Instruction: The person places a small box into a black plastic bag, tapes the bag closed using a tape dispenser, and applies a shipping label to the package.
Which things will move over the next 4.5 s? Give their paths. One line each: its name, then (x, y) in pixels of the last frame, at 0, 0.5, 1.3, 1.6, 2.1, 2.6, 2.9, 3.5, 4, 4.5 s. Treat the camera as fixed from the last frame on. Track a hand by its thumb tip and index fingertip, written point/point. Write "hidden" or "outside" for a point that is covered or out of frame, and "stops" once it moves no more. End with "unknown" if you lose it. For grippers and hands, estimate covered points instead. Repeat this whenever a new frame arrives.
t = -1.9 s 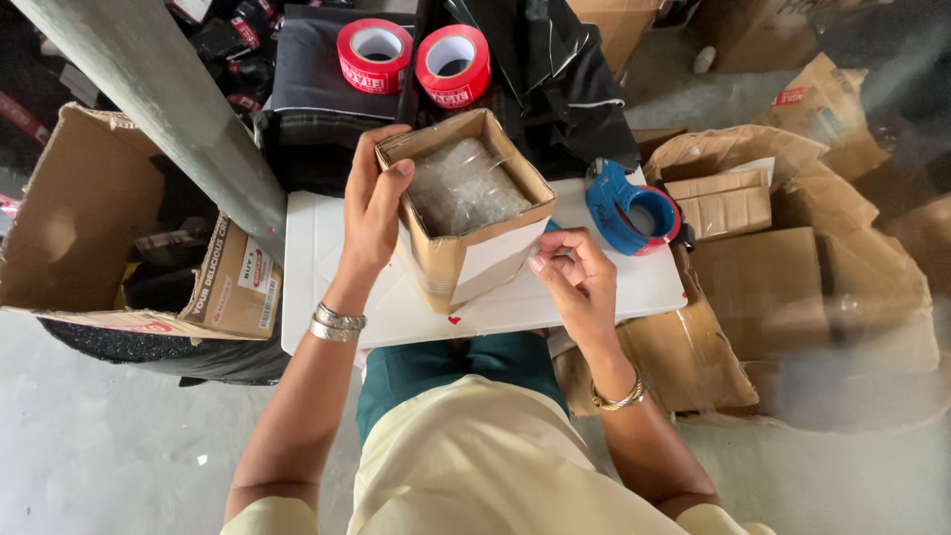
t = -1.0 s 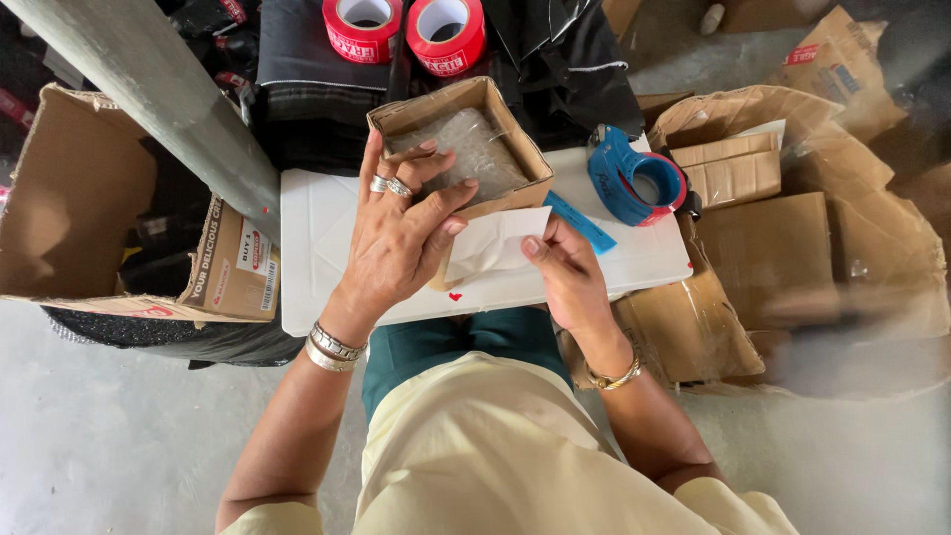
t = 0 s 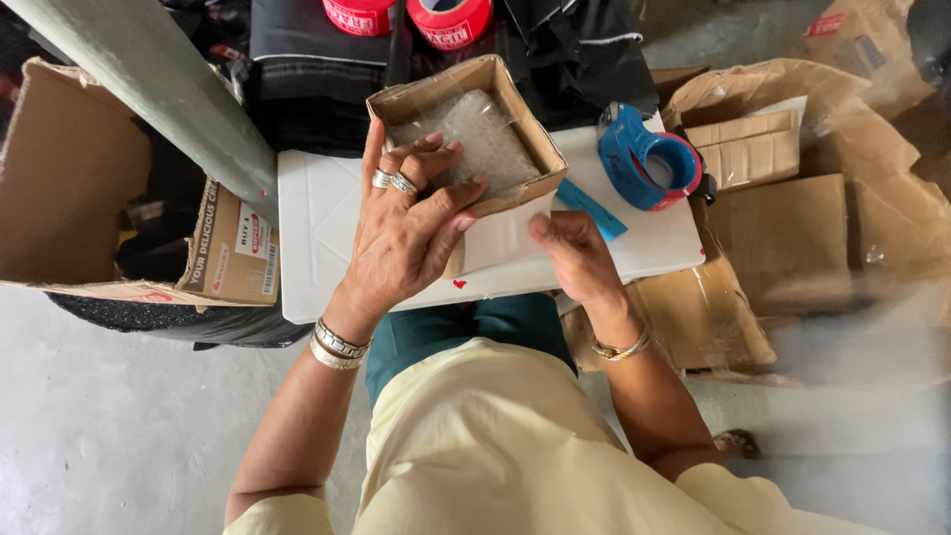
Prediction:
white shipping label: (505, 238) (517, 285) (625, 299) (643, 304) (631, 284) (608, 263) stops
left hand: (480, 219)/(483, 182) (474, 215)/(479, 181) (513, 223)/(526, 203) (610, 339)/(632, 295) (600, 314)/(627, 254) (523, 312)/(528, 299) (285, 105)/(288, 92) (321, 96)/(327, 81) (321, 82)/(318, 82) (317, 67)/(320, 60)
right hand: (538, 226)/(520, 242) (538, 244)/(518, 252) (646, 283)/(649, 295) (647, 283)/(656, 303) (646, 295)/(655, 296) (576, 229)/(573, 220) (538, 222)/(532, 216) stops

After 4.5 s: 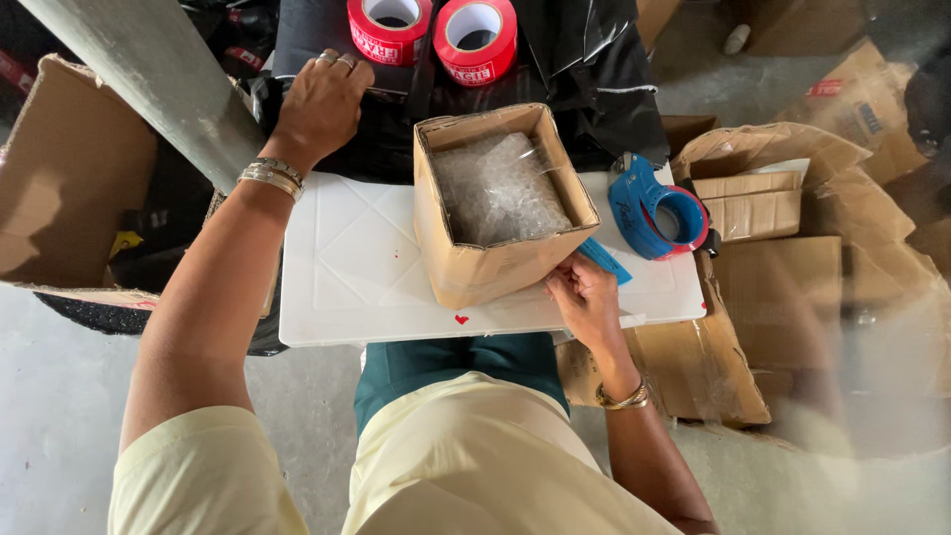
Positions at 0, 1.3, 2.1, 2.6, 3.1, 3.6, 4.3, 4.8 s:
black plastic bag: (349, 119) (387, 248) (440, 367) (488, 433) (586, 463) (518, 307) (468, 243) (445, 258)
left hand: (353, 92)/(358, 87) (430, 359)/(432, 340) (507, 476)/(498, 475) (432, 469)/(421, 448) (512, 421)/(507, 419) (423, 228)/(417, 220) (403, 124)/(403, 147) (420, 190)/(425, 175)
right hand: (550, 274)/(547, 267) (549, 396)/(577, 308) (577, 423)/(542, 380) (635, 396)/(623, 382) (847, 449)/(805, 446) (643, 200)/(639, 174) (559, 127)/(568, 143) (554, 176)/(559, 136)

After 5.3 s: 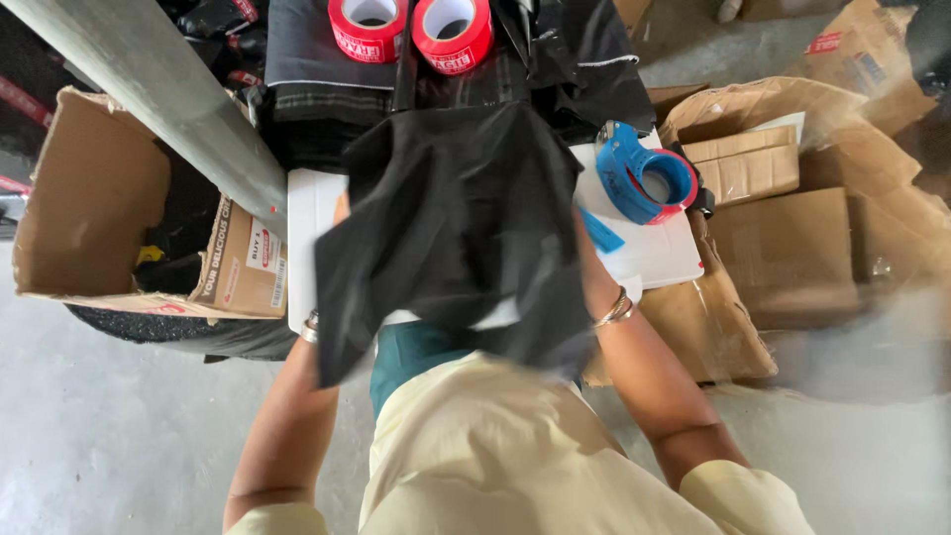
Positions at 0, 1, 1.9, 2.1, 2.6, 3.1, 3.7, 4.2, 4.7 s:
black plastic bag: (461, 238) (526, 215) (490, 155) (498, 174) (495, 195) (492, 195) (490, 200) (466, 171) (450, 184)
left hand: (410, 192)/(398, 163) (436, 222)/(402, 164) (364, 202)/(317, 95) (445, 296)/(411, 178) (463, 313)/(402, 200) (471, 301)/(396, 177) (468, 314)/(402, 197) (417, 234)/(410, 204) (426, 278)/(400, 244)
right hand: (540, 197)/(525, 177) (548, 226)/(539, 191) (658, 106)/(672, 46) (559, 264)/(552, 175) (522, 300)/(518, 237) (536, 281)/(529, 259) (540, 290)/(527, 261) (551, 256)/(513, 200) (516, 249)/(522, 233)

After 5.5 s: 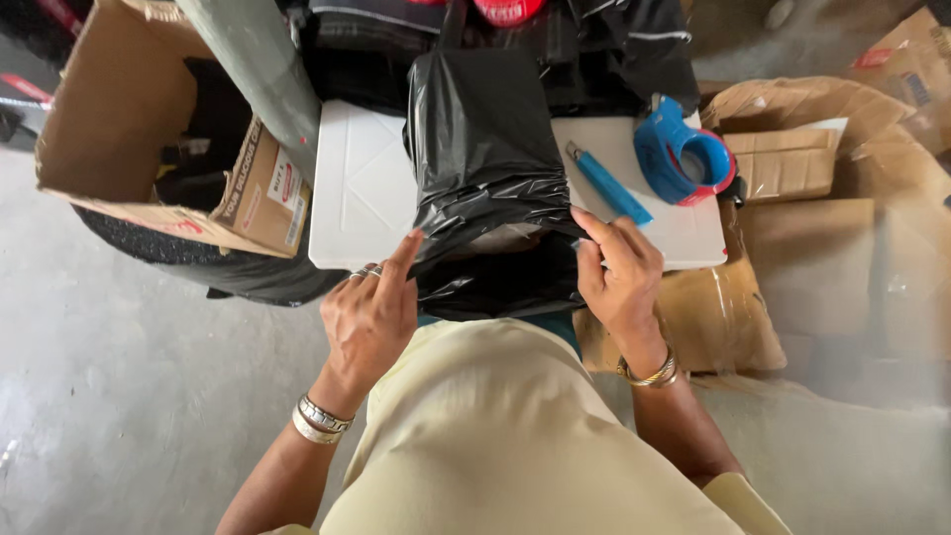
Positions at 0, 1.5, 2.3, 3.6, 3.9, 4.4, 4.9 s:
black plastic bag: (487, 175) (504, 184) (510, 200) (504, 211) (503, 212) (516, 216) (514, 201)
left hand: (402, 273)/(412, 226) (432, 230)/(470, 169) (418, 321)/(402, 256) (402, 342)/(387, 305) (397, 347)/(384, 332) (373, 329)/(370, 262) (412, 278)/(492, 277)
right hand: (592, 236)/(578, 206) (578, 265)/(579, 237) (633, 308)/(644, 266) (464, 390)/(473, 382) (824, 306)/(816, 311) (794, 287)/(852, 246) (617, 283)/(566, 270)

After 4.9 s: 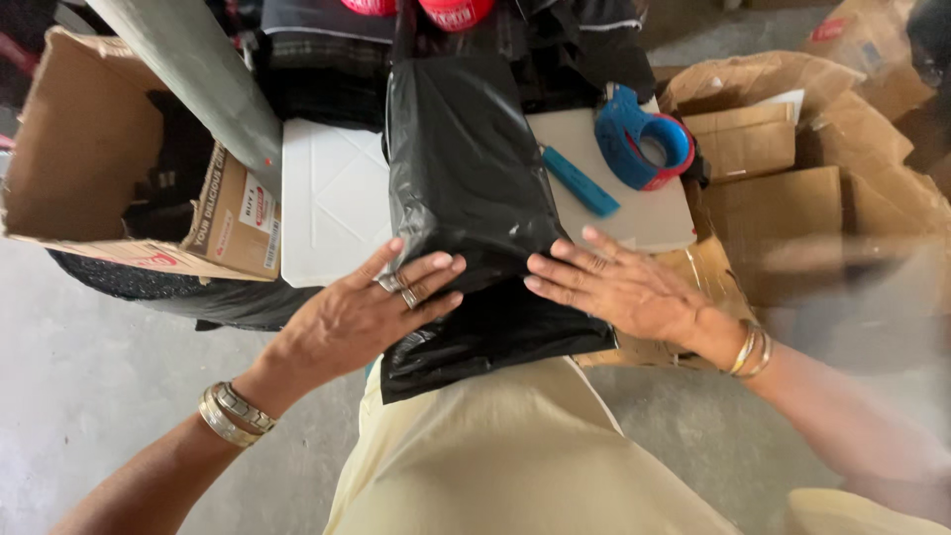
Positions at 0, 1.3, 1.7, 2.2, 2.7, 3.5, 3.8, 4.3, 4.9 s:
black plastic bag: (475, 215) (452, 174) (458, 169) (463, 160) (460, 155) (448, 159) (443, 164) (389, 121) (389, 121)
blue tape dispenser with red tape: (642, 141) (642, 141) (642, 141) (642, 141) (642, 141) (642, 141) (639, 151) (624, 194) (607, 285)
left hand: (383, 299)/(460, 289) (354, 203)/(358, 250) (386, 216)/(364, 234) (385, 245)/(385, 236) (393, 189)/(387, 160) (487, 171)/(443, 82) (487, 152)/(445, 77) (522, 210)/(525, 132) (433, 179)/(440, 181)
right hand: (584, 285)/(533, 277) (550, 188)/(576, 227) (556, 211)/(553, 202) (563, 226)/(551, 213) (543, 192)/(532, 162) (615, 168)/(633, 133) (630, 197)/(646, 169) (655, 234)/(659, 225) (655, 348)/(678, 281)

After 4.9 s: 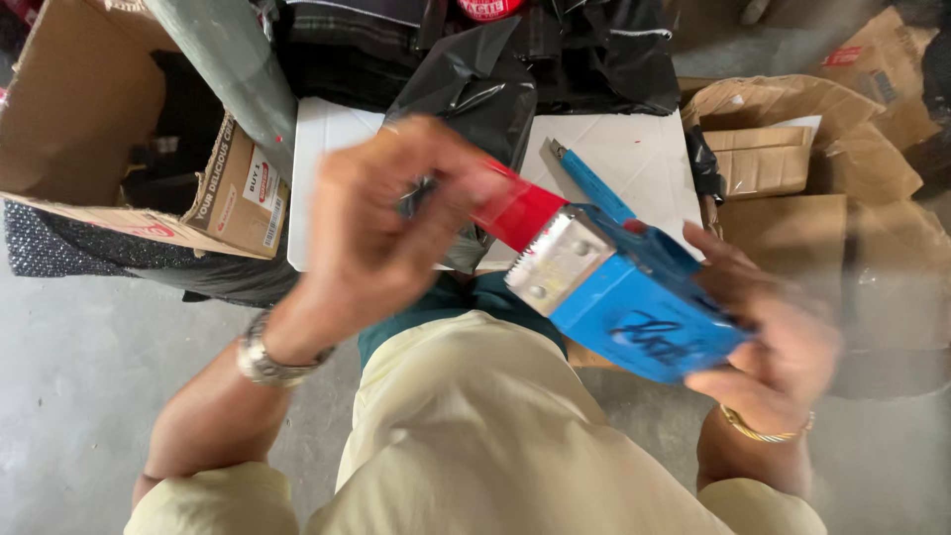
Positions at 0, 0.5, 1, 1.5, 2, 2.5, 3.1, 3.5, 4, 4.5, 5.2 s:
black plastic bag: (468, 119) (468, 119) (429, 153) (440, 139) (375, 130) (383, 140) (375, 127) (402, 133) (413, 119) (405, 103) (475, 176)
blue tape dispenser with red tape: (632, 297) (566, 246) (553, 254) (557, 255) (518, 261) (517, 214) (491, 188) (571, 223) (616, 175) (678, 174) (678, 174)
left hand: (482, 180)/(489, 182) (327, 144)/(332, 154) (357, 168)/(353, 151) (474, 253)/(377, 153) (294, 160)/(294, 139) (290, 200)/(362, 184) (457, 230)/(396, 124) (454, 231)/(460, 161) (457, 256)/(438, 243) (433, 263)/(312, 202) (371, 174)/(367, 157)
right hand: (683, 367)/(709, 301) (622, 263)/(618, 224) (609, 271)/(602, 237) (616, 285)/(608, 244) (555, 271)/(551, 244) (581, 221)/(570, 193) (522, 178)/(515, 150) (616, 216)/(609, 192) (611, 185)/(633, 143) (588, 157)/(600, 112) (538, 168)/(561, 123)

